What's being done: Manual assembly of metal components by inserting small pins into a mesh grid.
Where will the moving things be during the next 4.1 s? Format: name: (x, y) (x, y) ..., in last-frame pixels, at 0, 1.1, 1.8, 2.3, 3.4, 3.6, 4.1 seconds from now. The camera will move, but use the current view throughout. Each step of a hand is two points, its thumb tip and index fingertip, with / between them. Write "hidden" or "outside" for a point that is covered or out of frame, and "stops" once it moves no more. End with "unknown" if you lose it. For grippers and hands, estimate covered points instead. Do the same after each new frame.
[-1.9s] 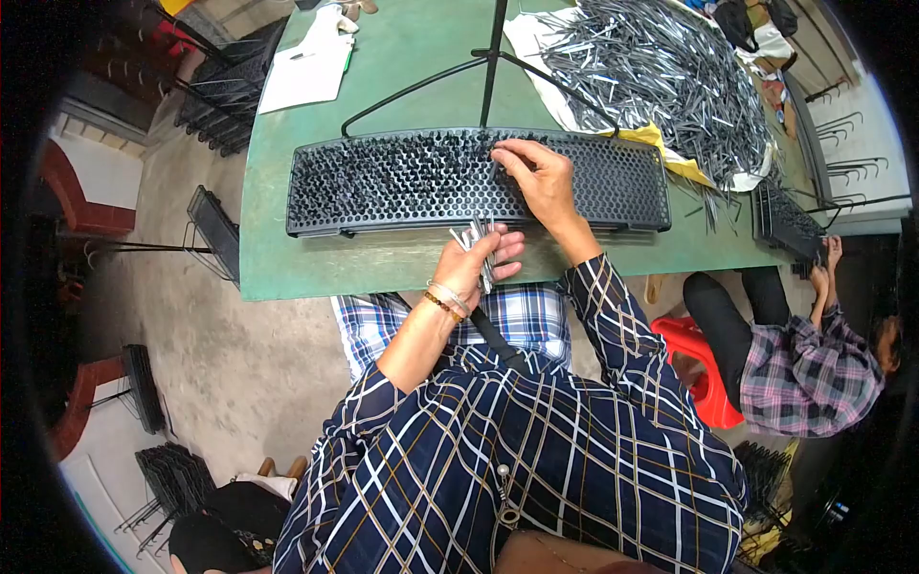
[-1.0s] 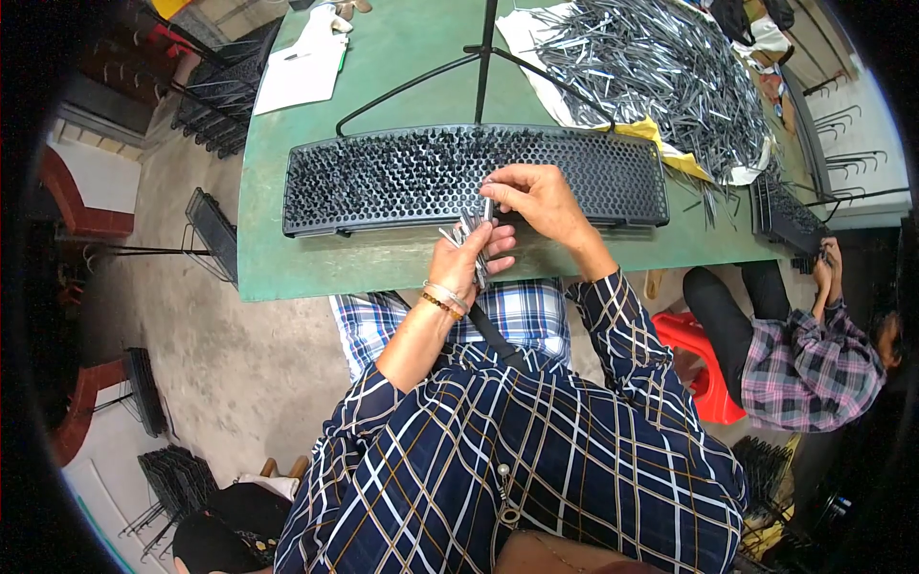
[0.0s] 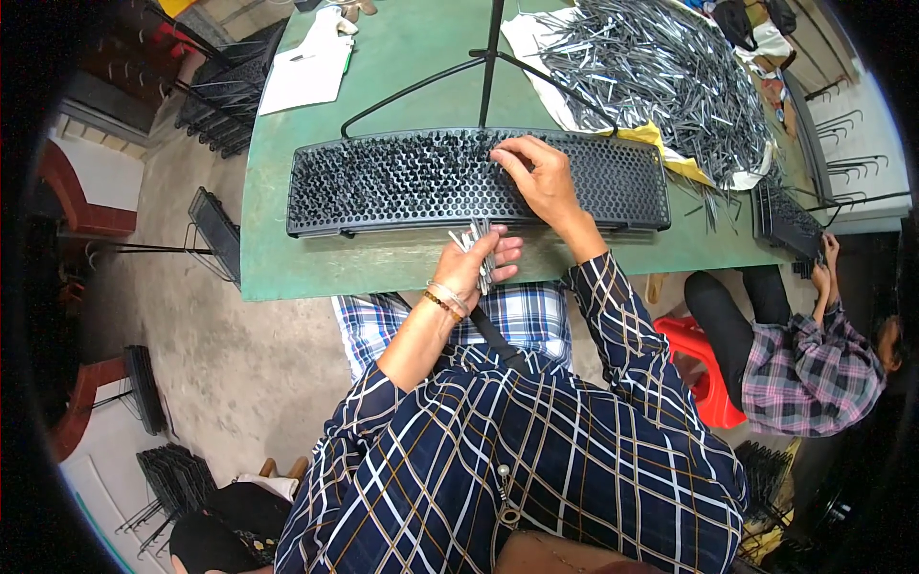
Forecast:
flat metal pin: hidden hidden hidden (497, 210) (470, 172) hidden hidden
right hand: (501, 156)/(502, 150) (490, 167)/(494, 160) (491, 213)/(492, 214) (499, 193)/(498, 193) (480, 175)/(482, 167) (489, 175)/(492, 165) (496, 195)/(494, 201)

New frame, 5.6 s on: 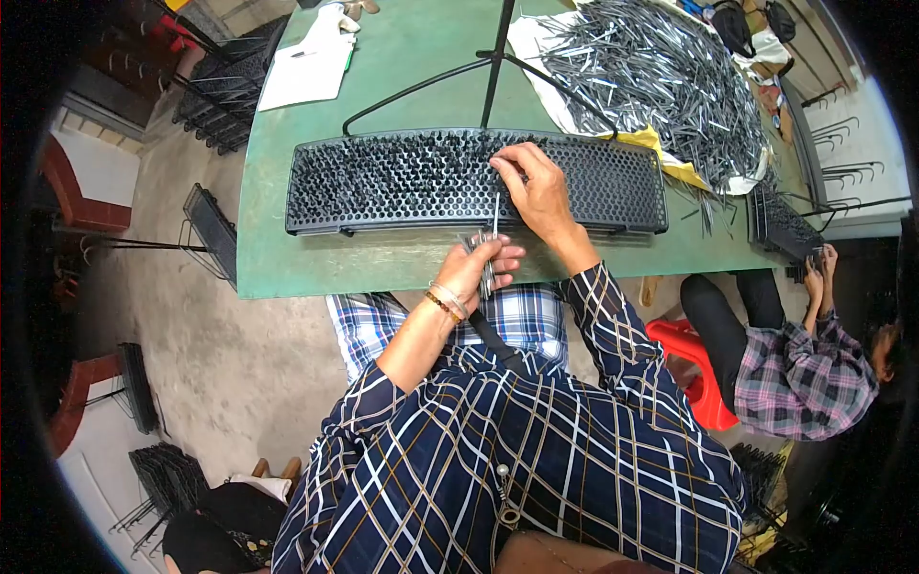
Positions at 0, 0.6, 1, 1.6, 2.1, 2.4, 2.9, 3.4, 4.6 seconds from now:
flat metal pin: (492, 168) (497, 167) (491, 172) (495, 170) (496, 174) (494, 169) (464, 181) hidden hidden
flat metal pin: (497, 214) (494, 213) (494, 213) (494, 212) (490, 210) (491, 222) (496, 245) (496, 219) (471, 175)
right hand: (500, 162)/(502, 157) (503, 163)/(506, 158) (499, 171)/(500, 165) (502, 172)/(504, 162) (500, 177)/(505, 165) (499, 167)/(498, 157) (471, 184)/(471, 174) (491, 202)/(491, 202) (481, 183)/(480, 168)

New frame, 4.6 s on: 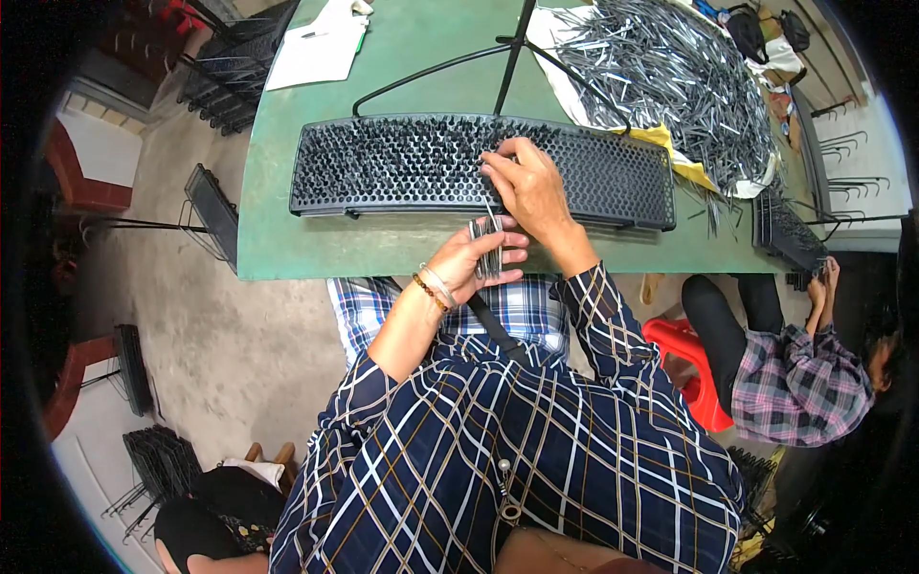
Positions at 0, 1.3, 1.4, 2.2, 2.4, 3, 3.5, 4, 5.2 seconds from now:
bunch of metal pins: (488, 247) (482, 240) (483, 238) (468, 238) (471, 240) stops
flat metal pin: (490, 214) (496, 215) (496, 216) (485, 170) (474, 156) (466, 160) (464, 160) (458, 165) hidden
left hand: (505, 233)/(515, 224) (501, 229)/(512, 227) (502, 226)/(515, 223) (485, 226)/(496, 224) (489, 232)/(500, 226) (489, 236)/(502, 230) (492, 239)/(504, 234) (493, 239)/(505, 234) (489, 227)/(507, 226)
right hand: (491, 171)/(490, 156) (497, 173)/(504, 165) (496, 197)/(500, 196) (492, 153)/(493, 152) (479, 154)/(482, 151) (473, 160)/(479, 155) (468, 168)/(473, 155) (464, 173)/(468, 161) (472, 162)/(476, 139)

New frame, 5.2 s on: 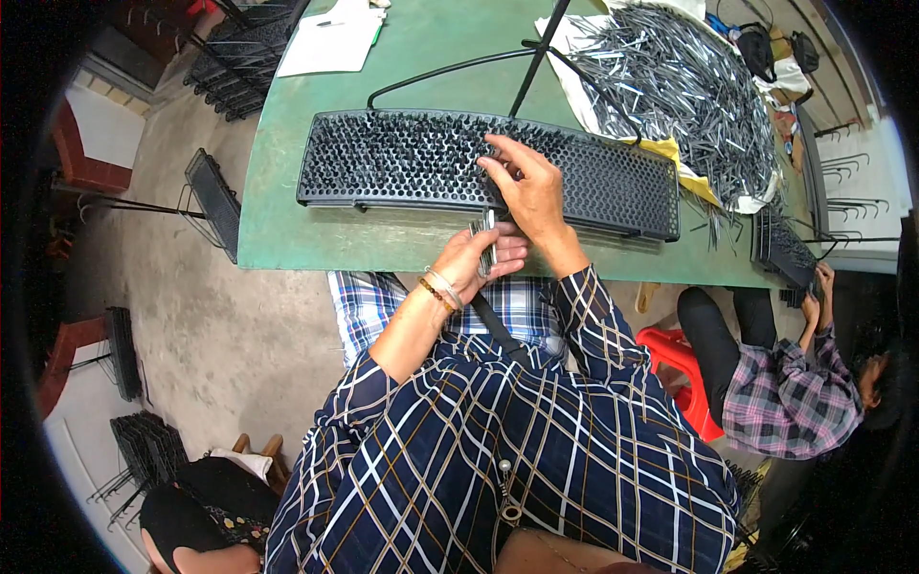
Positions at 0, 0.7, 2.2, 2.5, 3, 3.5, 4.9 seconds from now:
flat metal pin: hidden hidden (489, 206) (492, 209) (478, 154) (468, 168) hidden
flat metal pin: hidden hidden hidden hidden (480, 219) (480, 217) (495, 207)
left hand: (499, 228)/(516, 229) (498, 231)/(512, 231) (494, 222)/(503, 224) (494, 219)/(509, 218) (485, 226)/(495, 222) (481, 225)/(496, 226) (487, 220)/(497, 219)
right hand: (486, 162)/(492, 139) (490, 177)/(490, 164) (501, 175)/(505, 165) (501, 195)/(501, 192) (484, 163)/(486, 150) (475, 179)/(477, 169) (502, 189)/(501, 187)

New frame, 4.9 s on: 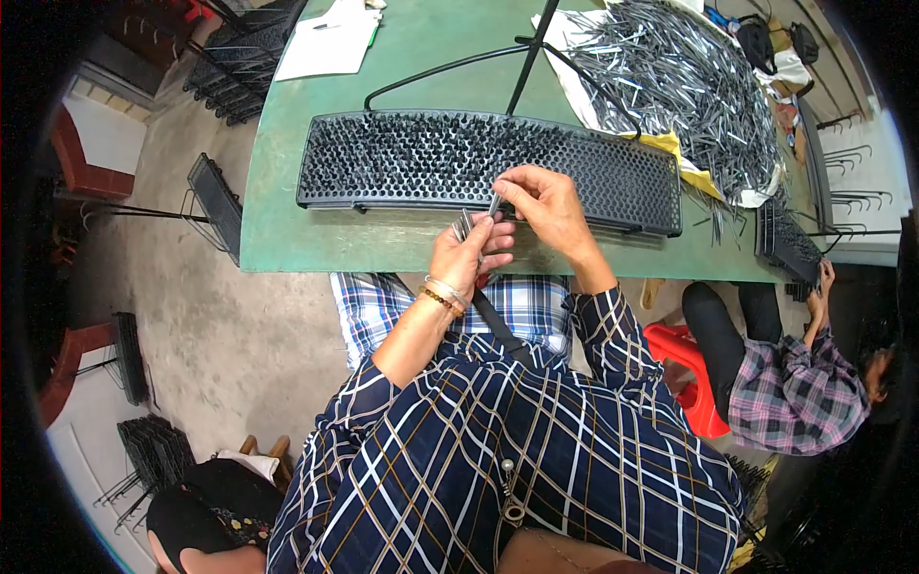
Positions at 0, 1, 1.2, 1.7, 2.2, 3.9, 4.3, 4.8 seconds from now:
bunch of metal pins: (468, 237) (466, 235) (466, 233) (477, 246) (478, 245) (465, 246) (454, 249) (458, 251)
flat metal pin: (494, 205) (498, 212) (500, 214) (494, 178) (488, 170) hidden hidden hidden
flat metal pin: hidden hidden hidden hidden hidden (483, 221) (486, 169) (470, 174)
left hand: (486, 218)/(497, 217) (492, 221)/(497, 223) (492, 219)/(497, 222) (493, 233)/(506, 227) (493, 237)/(510, 233) (484, 230)/(503, 233) (469, 229)/(487, 233) (475, 233)/(493, 235)
right hand: (500, 187)/(499, 186) (499, 196)/(499, 196) (503, 197)/(502, 197) (501, 166)/(499, 159) (498, 173)/(496, 164) (491, 207)/(488, 209) (493, 163)/(491, 157) (478, 169)/(478, 163)

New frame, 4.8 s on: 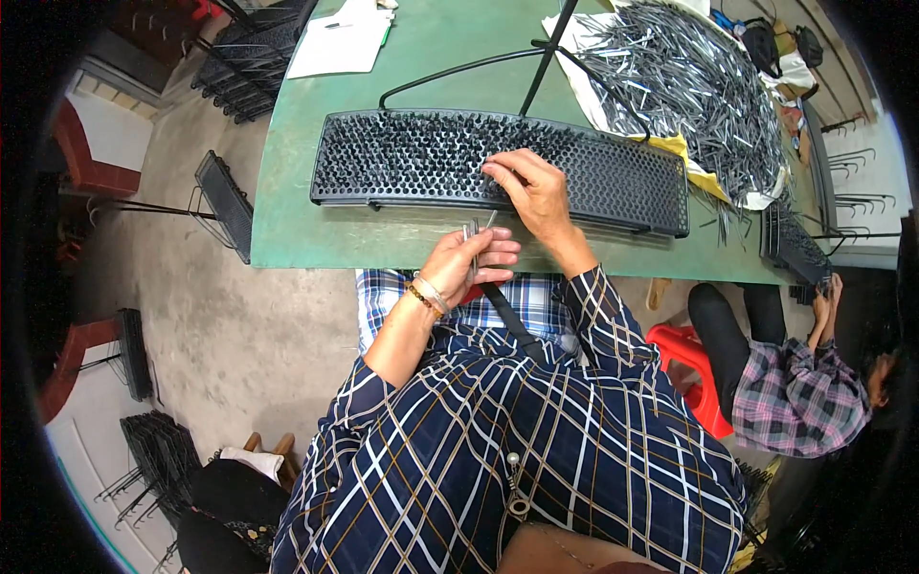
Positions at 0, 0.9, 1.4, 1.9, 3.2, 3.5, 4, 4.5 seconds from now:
bunch of metal pins: (472, 248) (474, 250) (475, 250) (477, 252) (480, 251) (484, 254) (497, 256) (494, 253)
flat metal pin: (491, 221) (493, 223) (494, 225) (496, 225) (493, 223) (499, 222) (532, 170) (516, 174)
right hand: (494, 168)/(493, 162) (497, 169)/(496, 163) (485, 186)/(488, 177) (489, 183)/(487, 168) (488, 188)/(490, 171) (510, 217)/(505, 211) (538, 172)/(539, 165) (523, 178)/(525, 170)

